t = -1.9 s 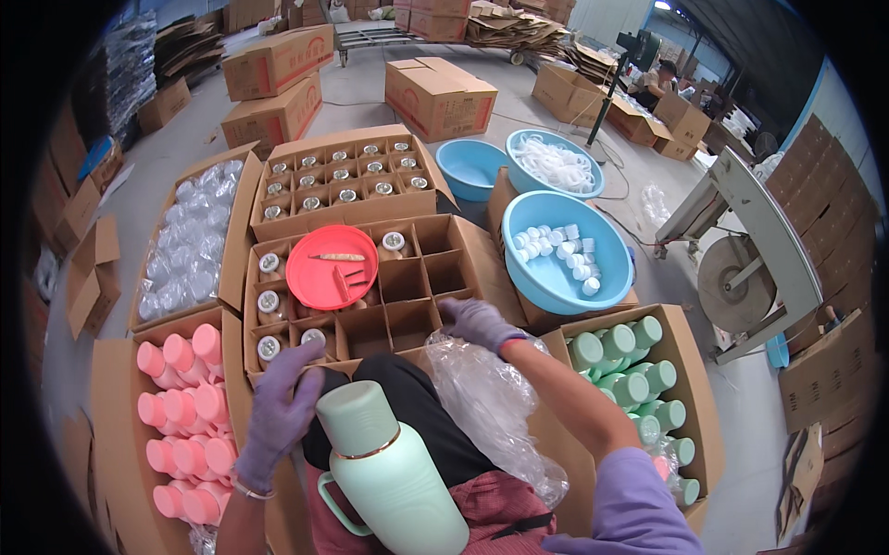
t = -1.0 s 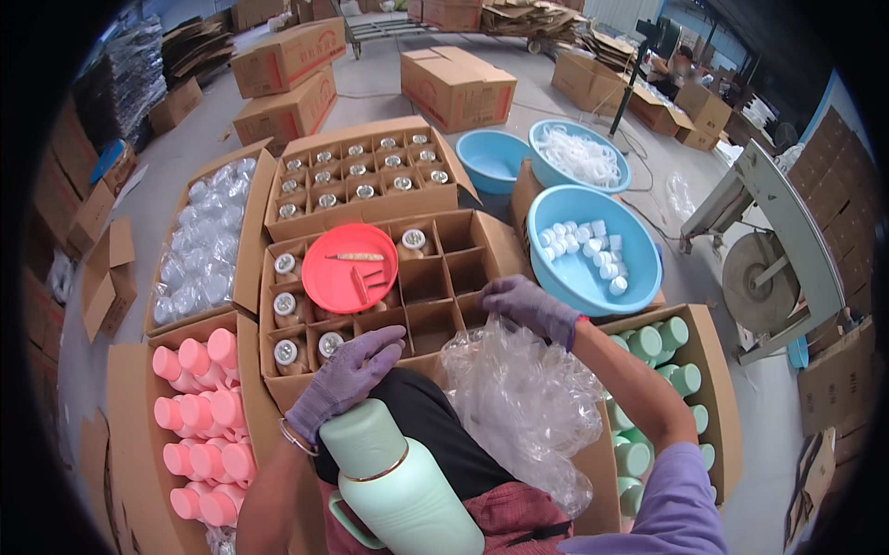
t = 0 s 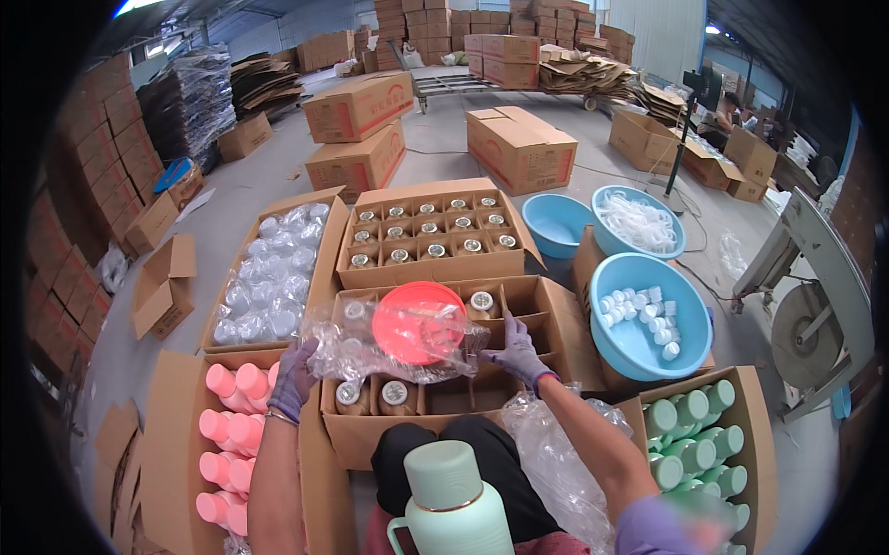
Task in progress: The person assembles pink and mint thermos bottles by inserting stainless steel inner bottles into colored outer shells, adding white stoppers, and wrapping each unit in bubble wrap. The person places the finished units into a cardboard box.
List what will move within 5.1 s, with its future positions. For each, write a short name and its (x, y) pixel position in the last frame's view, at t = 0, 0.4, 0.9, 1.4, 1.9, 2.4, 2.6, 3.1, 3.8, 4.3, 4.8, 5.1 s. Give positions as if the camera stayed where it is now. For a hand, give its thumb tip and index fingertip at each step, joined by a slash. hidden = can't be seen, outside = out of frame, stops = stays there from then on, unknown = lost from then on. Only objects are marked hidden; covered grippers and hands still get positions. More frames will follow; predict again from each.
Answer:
mint thermos with handle: (456, 516) (456, 516) (456, 516) (463, 535) outside outside outside outside stops
clear plastic bag: (389, 347) (367, 372) (415, 393) (456, 514) outside outside outside (214, 550) stops
pink thermos shell with handle: (217, 508) (217, 508) (217, 508) (217, 508) (217, 508) (217, 508) (217, 508) (217, 508) (172, 474) (416, 437) (466, 534) (463, 520)
pink cup lid: (210, 506) (210, 506) (210, 506) (210, 506) (210, 506) (210, 506) (210, 506) (210, 506) (163, 457) (526, 509) (421, 333) (503, 347)
pink thermos base with black center: hidden hidden hidden hidden hidden hidden hidden hidden hidden hidden (457, 506) (449, 485)
left hand: (313, 350)/(309, 338) (410, 358)/(394, 350) (379, 422)/(387, 413) outside outside outside (212, 540)/(208, 542) (222, 524)/(220, 519) (205, 509)/(205, 506) (418, 508)/(419, 493) (399, 505)/(429, 495) (401, 465)/(435, 469)
right hand: (475, 357)/(501, 306) (429, 364)/(435, 355) (478, 374)/(482, 358) outside outside (372, 531)/(355, 520) (377, 527)/(362, 515) (381, 525)/(367, 514) (329, 534)/(306, 478) (530, 513)/(585, 439) (436, 325)/(457, 299) (457, 351)/(457, 349)

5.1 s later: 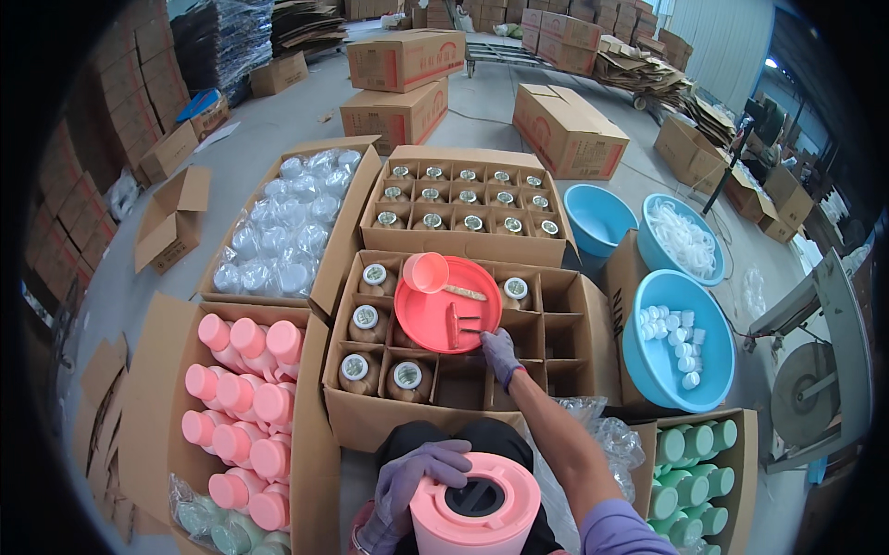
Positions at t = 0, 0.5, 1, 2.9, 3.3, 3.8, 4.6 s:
red plastic basin: (447, 305) (556, 354) stops
pink thermos base with black center: (475, 497) (474, 483) (487, 477) (388, 303) (368, 444) (427, 435) (468, 480)
silver inner bottle: hidden (475, 347) (475, 347) (473, 329) (483, 457) (474, 507) hidden
left hand: (431, 473)/(463, 477) (440, 459)/(461, 457) (384, 509)/(414, 486) (422, 331)/(448, 316) (411, 455)/(419, 424) (414, 481)/(408, 444) (437, 512)/(448, 487)
right hand: (486, 331)/(486, 329) (567, 431)/(558, 405) (535, 486)/(530, 437) (461, 396)/(465, 337) (496, 483)/(506, 394) (500, 455)/(495, 439) (519, 476)/(488, 465)

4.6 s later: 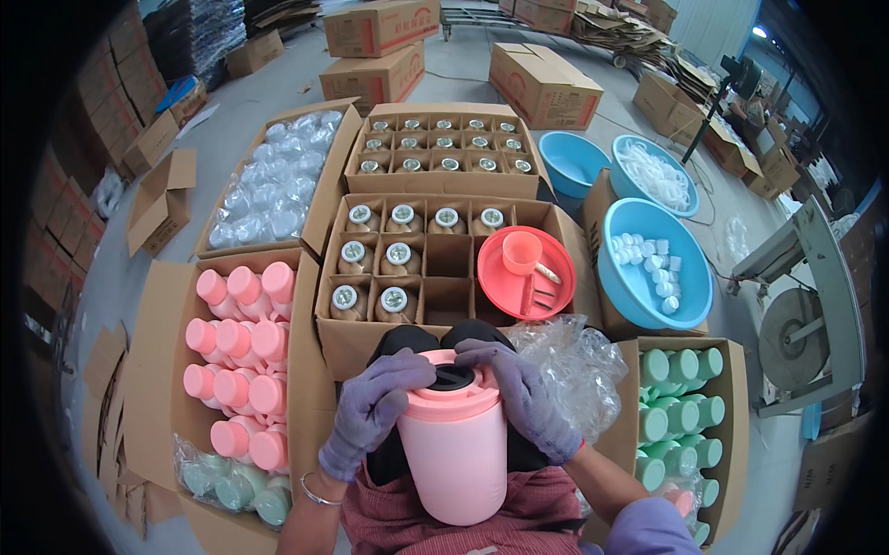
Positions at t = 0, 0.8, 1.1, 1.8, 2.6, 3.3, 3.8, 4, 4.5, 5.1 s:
pink thermos shell with handle: (454, 455) (525, 484) (510, 485) (500, 485) (508, 422) (516, 438) (493, 459) (488, 471) (446, 443) (355, 363)
pink thermos base with black center: (449, 380) (602, 441) (583, 452) (566, 451) (611, 425) (607, 426) (545, 409) (518, 425) (456, 388) hidden
left hand: (416, 394)/(427, 376) (463, 474)/(473, 469) (456, 450)/(478, 462) (445, 452)/(462, 460) (492, 469)/(505, 448) (487, 454)/(501, 432) (440, 462)/(439, 433) (459, 498)/(436, 421) (404, 441)/(408, 421) (318, 398)/(339, 405)
right hand: (494, 365)/(465, 359) (599, 438)/(577, 402) (583, 486)/(554, 423) (564, 498)/(541, 415) (603, 373)/(564, 378) (599, 368)/(565, 371) (566, 405)/(534, 359) (535, 501)/(490, 434) (529, 367)/(513, 331) (657, 304)/(660, 296)

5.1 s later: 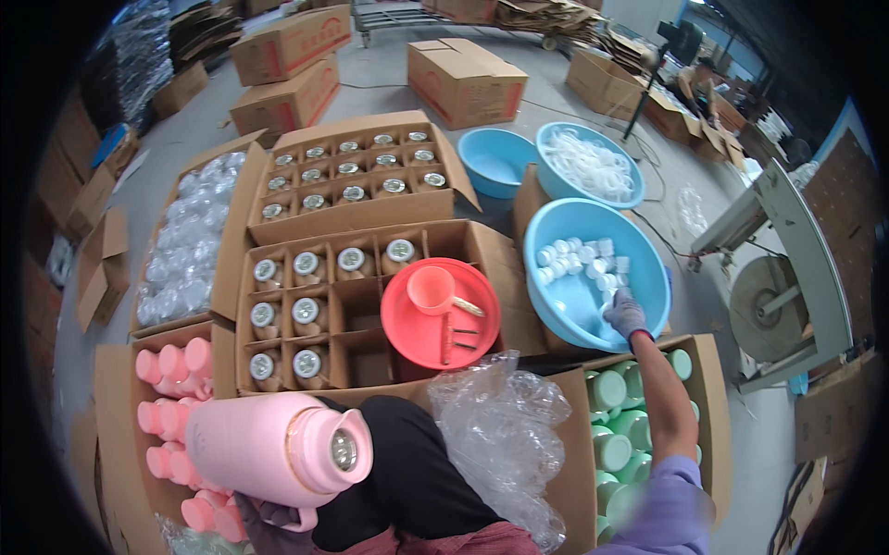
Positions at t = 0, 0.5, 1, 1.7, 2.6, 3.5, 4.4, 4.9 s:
pink thermos shell with handle: (271, 447) (288, 448) (266, 413) (317, 517) (383, 534) (383, 534) (383, 534) (365, 538)
pink cup lid: (431, 290) (431, 290) (440, 288) (386, 411) (337, 487) (337, 487) (337, 487) (321, 477)
white stopper: hidden (399, 437) (350, 361) hidden hidden hidden hidden hidden
clear plastic bag: hidden hidden hidden hidden (483, 472) (291, 351) (308, 399) (336, 438)
left hand: (241, 491)/(260, 496) (249, 497)/(277, 485) (240, 469)/(264, 466) (294, 509)/(282, 487) (309, 459)/(318, 418) (209, 344)/(223, 329) (281, 443)/(285, 430) (258, 517)/(267, 511)
right hand: (609, 309)/(612, 298) (386, 447)/(393, 410) (439, 315)/(449, 293) (352, 351)/(336, 383) (511, 388)/(507, 398) (401, 323)/(423, 290) (396, 358)/(415, 323) (416, 530)/(415, 522)

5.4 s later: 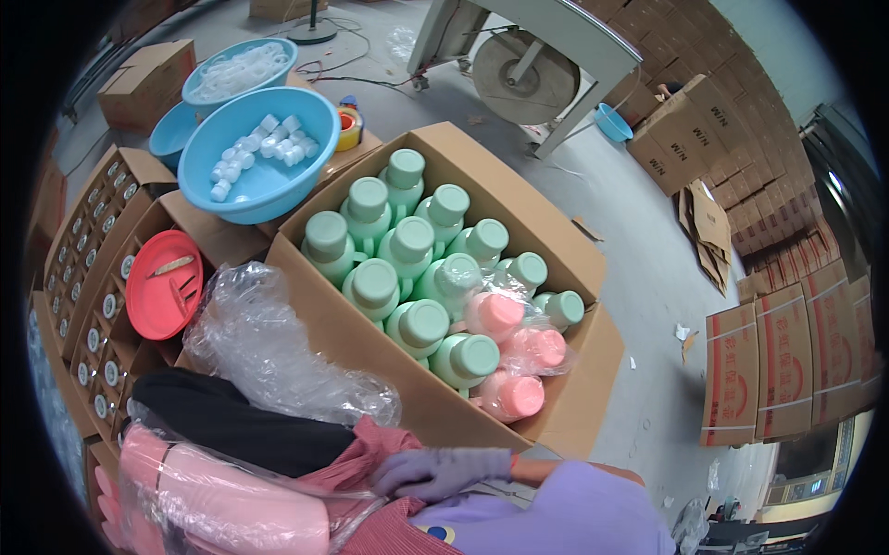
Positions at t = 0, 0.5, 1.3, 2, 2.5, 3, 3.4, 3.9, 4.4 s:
pink thermos shell with handle: (236, 506) (223, 498) (505, 288) (559, 311) (559, 311) (559, 311) (559, 311) hidden hidden
pink cup lid: (143, 465) (129, 485) (428, 246) (564, 309) (564, 309) (564, 309) (564, 309) hidden hidden
clear plastic bag: (229, 493) (231, 491) (494, 290) (556, 299) (556, 299) (556, 299) (556, 299) hidden hidden
mint thermos shell with handle: (556, 311) (551, 308) (631, 279) (111, 406) (186, 494) (199, 455) (199, 478) (210, 471) (210, 471)
mint cup lid: (565, 308) (568, 305) (685, 290) (358, 282) (161, 278) (170, 297) stops
mint thermos base with black center: hidden hidden hidden hidden (137, 455) (178, 447) (159, 465) (159, 460) (151, 457)
left hand: outside/(216, 552) outside/(188, 549) (471, 326)/(475, 314) (131, 439)/(141, 381) (148, 523)/(134, 485) (166, 535)/(152, 514) (141, 494)/(144, 470) (145, 543)/(123, 492) (112, 490)/(127, 444)
right hand: (410, 492)/(387, 479) (548, 308)/(577, 286) (706, 309)/(693, 286) outside (174, 298)/(154, 248) (164, 386)/(155, 367) (178, 476)/(145, 457) (177, 433)/(135, 399) (130, 439)/(144, 441)

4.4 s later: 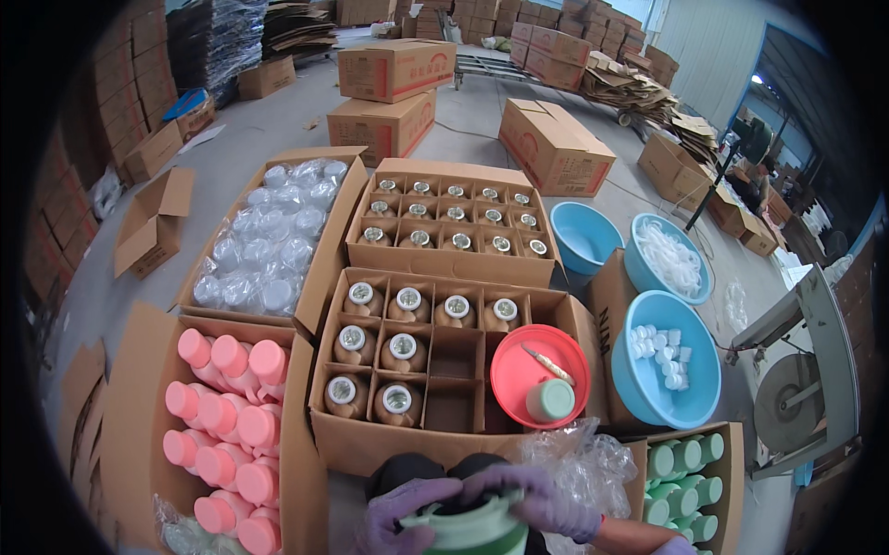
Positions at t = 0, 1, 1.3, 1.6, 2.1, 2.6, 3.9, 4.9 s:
mint thermos shell with handle: (472, 544) (472, 544) (472, 544) (472, 544) (472, 544) (472, 544) outside outside
mint thermos base with black center: (465, 513) (425, 349) (396, 351) (375, 455) (370, 439) (437, 430) (598, 530) (618, 549)
silver inner bottle: (501, 315) (505, 295) (505, 364) (482, 469) (466, 535) (466, 535) hidden hidden
left hand: (445, 537)/(453, 483) (418, 359)/(422, 338) (470, 401)/(460, 362) (433, 487)/(417, 435) (376, 475)/(348, 431) (419, 493)/(440, 422) outside/(488, 527) outside/(507, 549)
right hand: (501, 509)/(465, 492) (507, 314)/(506, 272) (488, 490)/(472, 441) (517, 466)/(524, 380) (434, 510)/(429, 466) (461, 482)/(487, 406) (603, 543)/(594, 522) (627, 543)/(598, 515)

